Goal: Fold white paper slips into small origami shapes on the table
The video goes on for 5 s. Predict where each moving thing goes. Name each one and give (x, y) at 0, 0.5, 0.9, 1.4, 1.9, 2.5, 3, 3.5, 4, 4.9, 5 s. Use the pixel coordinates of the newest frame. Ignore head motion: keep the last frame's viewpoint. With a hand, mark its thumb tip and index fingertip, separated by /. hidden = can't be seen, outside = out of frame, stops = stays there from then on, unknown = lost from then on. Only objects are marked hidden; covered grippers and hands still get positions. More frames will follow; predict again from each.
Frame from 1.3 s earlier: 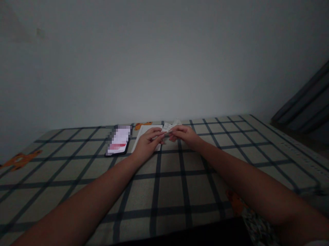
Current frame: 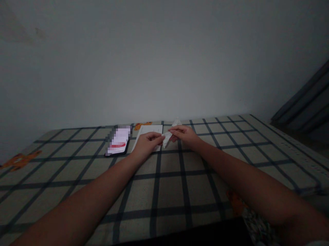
small folded white origami paper: (167, 138) (168, 139) (168, 140) (168, 139) (167, 137) (166, 134) (165, 131) (162, 137) (161, 137) (160, 140) (160, 140)
left hand: (165, 138)/(164, 138) (165, 139)/(167, 136) (166, 139)/(168, 138) (165, 139)/(168, 137) (164, 137)/(166, 135) (163, 135)/(164, 133) (161, 134)/(162, 131) (165, 138)/(162, 144) (164, 137)/(162, 140) (159, 133)/(160, 137) (159, 133)/(160, 136)
right hand: (171, 133)/(168, 132) (172, 132)/(167, 131) (172, 131)/(169, 133) (172, 130)/(169, 132) (170, 134)/(168, 138) (169, 136)/(168, 140) (168, 138)/(168, 142) (167, 144)/(171, 149) stops

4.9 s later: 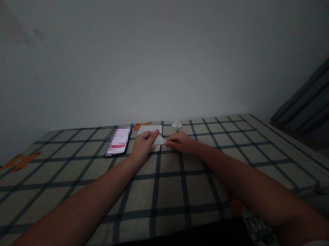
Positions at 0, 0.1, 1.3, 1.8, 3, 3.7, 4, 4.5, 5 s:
small folded white origami paper: (159, 140) (159, 140) (167, 135) (167, 134) (166, 137) (164, 138) (165, 138) (166, 137) (166, 140)
left hand: (159, 133)/(159, 138) (158, 133)/(159, 137) (165, 138)/(165, 142) (163, 136)/(166, 139) (164, 139)/(164, 130) (166, 142)/(163, 126) (167, 142)/(163, 127) (167, 142)/(163, 147) (165, 139)/(167, 143)
right hand: (168, 145)/(168, 148) (168, 145)/(169, 148) (170, 137)/(172, 141) (171, 134)/(171, 139) (171, 139)/(166, 133) (170, 138)/(167, 131) (169, 138)/(169, 137) (169, 140)/(169, 136) (169, 140)/(169, 137)

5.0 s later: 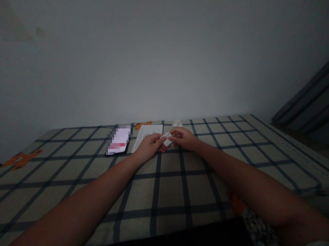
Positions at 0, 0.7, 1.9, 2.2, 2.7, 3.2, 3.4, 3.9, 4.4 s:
small folded white origami paper: (167, 139) (168, 144) (167, 141) (165, 137) (164, 129) (164, 129) (164, 131) (164, 132) (165, 134)
left hand: (166, 139)/(168, 142) (166, 140)/(168, 144) (165, 138)/(166, 142) (161, 134)/(164, 132) (153, 128)/(154, 127) (160, 131)/(157, 128) (164, 135)/(161, 127) stops
right hand: (170, 140)/(170, 137) (169, 140)/(171, 140) (169, 137)/(170, 139) (171, 135)/(172, 136) (174, 129)/(175, 129) (175, 129)/(178, 129) (174, 131)/(176, 131) (175, 129)/(177, 129) (170, 137)/(170, 138)

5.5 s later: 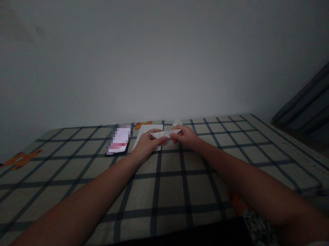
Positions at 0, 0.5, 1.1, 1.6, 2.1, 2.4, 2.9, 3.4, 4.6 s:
small folded white origami paper: (166, 134) (166, 135) (167, 132) (167, 131) (166, 130) (165, 131) (167, 134) (167, 135) (165, 146)
left hand: (167, 139)/(164, 133) (167, 138)/(163, 133) (164, 135)/(162, 127) (163, 133)/(163, 129) (159, 130)/(161, 128) (158, 130)/(160, 130) (163, 133)/(163, 132) (162, 133)/(164, 133) (164, 139)/(166, 137)
right hand: (171, 136)/(170, 135) (170, 137)/(171, 142) (171, 134)/(172, 140) (172, 132)/(173, 139) (173, 129)/(172, 138) (173, 131)/(172, 140) (171, 134)/(172, 141) (172, 135)/(173, 140) (169, 145)/(172, 144)

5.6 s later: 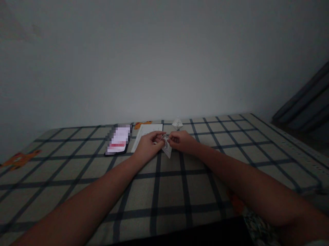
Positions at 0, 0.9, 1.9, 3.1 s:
small folded white origami paper: (167, 146) (166, 144) (160, 136) (187, 121)
left hand: (164, 141)/(166, 135) (164, 142)/(167, 135) (158, 137)/(158, 129) (165, 139)/(167, 130)
right hand: (170, 143)/(171, 143) (170, 141)/(174, 144) (167, 149)/(166, 142) (189, 127)/(190, 126)

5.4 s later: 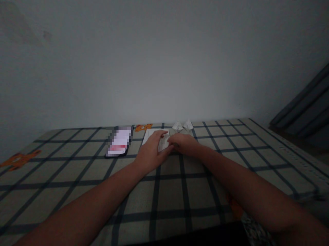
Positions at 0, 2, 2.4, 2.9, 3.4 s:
pad of white printed paper slips: (156, 141) (158, 146) (158, 148) stops
single white printed paper slip: (158, 139) (160, 131) (168, 129) (168, 128) (164, 131)
left hand: (171, 148)/(169, 133) (165, 147)/(162, 137) (165, 147)/(160, 136) (165, 149)/(161, 137) (152, 136)/(151, 126)
right hand: (173, 147)/(171, 145) (170, 139)/(172, 141) (175, 132)/(173, 130) (175, 131)/(173, 129) (177, 129)/(175, 127)

